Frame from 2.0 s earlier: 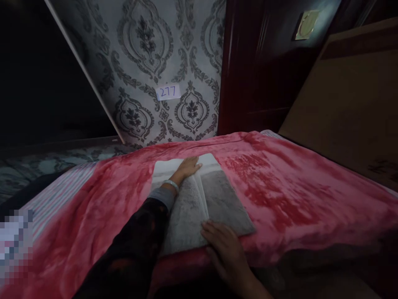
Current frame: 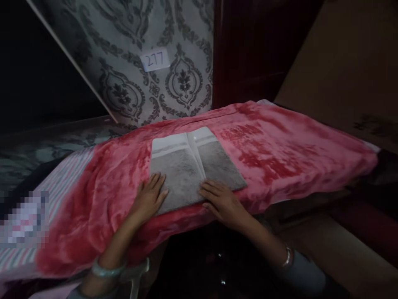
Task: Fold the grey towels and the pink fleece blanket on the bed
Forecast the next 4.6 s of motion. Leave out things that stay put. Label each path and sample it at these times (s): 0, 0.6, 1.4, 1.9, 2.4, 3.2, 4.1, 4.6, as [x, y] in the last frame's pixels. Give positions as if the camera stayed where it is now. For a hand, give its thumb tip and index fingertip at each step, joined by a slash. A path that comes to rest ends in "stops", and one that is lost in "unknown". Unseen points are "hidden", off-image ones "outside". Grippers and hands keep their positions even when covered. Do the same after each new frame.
left hand: [167, 190]/[165, 177] [215, 174]/[219, 161] [209, 136]/[206, 130] [204, 160]/[203, 148] [193, 170]/[195, 157] [173, 148]/[172, 143] [166, 208]/[165, 190] [193, 205]/[196, 190]
right hand: [205, 201]/[196, 191] [219, 190]/[213, 177] [221, 189]/[216, 177] [223, 188]/[217, 177] [207, 198]/[200, 190] [207, 199]/[200, 189] [212, 202]/[203, 190] [230, 195]/[225, 180]

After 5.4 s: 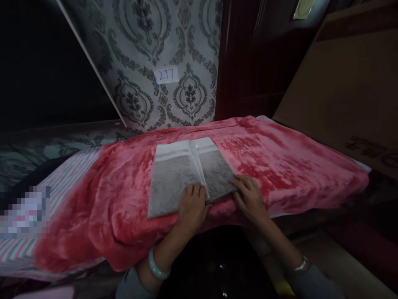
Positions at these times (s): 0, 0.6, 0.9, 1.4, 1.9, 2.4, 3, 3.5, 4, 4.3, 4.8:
grey towel with white border: [190, 174] [190, 174] [190, 174] [190, 174] [191, 173] [180, 137] [222, 109] outside hidden hidden hidden
left hand: [208, 203]/[205, 189] [196, 196]/[202, 196] [195, 196]/[201, 197] [196, 196]/[202, 193] [166, 208]/[176, 194] [163, 187]/[155, 178] [184, 163]/[186, 156] [296, 165]/[288, 153] unknown
right hand: [236, 189]/[228, 181] [235, 190]/[229, 185] [236, 191]/[230, 187] [209, 193]/[197, 188] [206, 193]/[194, 191] [190, 129]/[186, 130] [241, 5]/[246, 10] unknown

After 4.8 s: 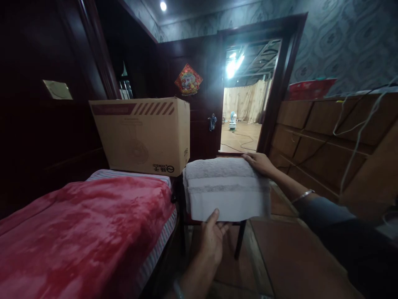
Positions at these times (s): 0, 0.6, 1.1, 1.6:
left hand: [217, 208]/[213, 201] [196, 182]/[196, 184] [192, 173]/[190, 175] [221, 168]/[218, 160]
right hand: [244, 156]/[240, 159] [258, 163]/[257, 160] [256, 164]/[253, 160] [224, 165]/[221, 160]

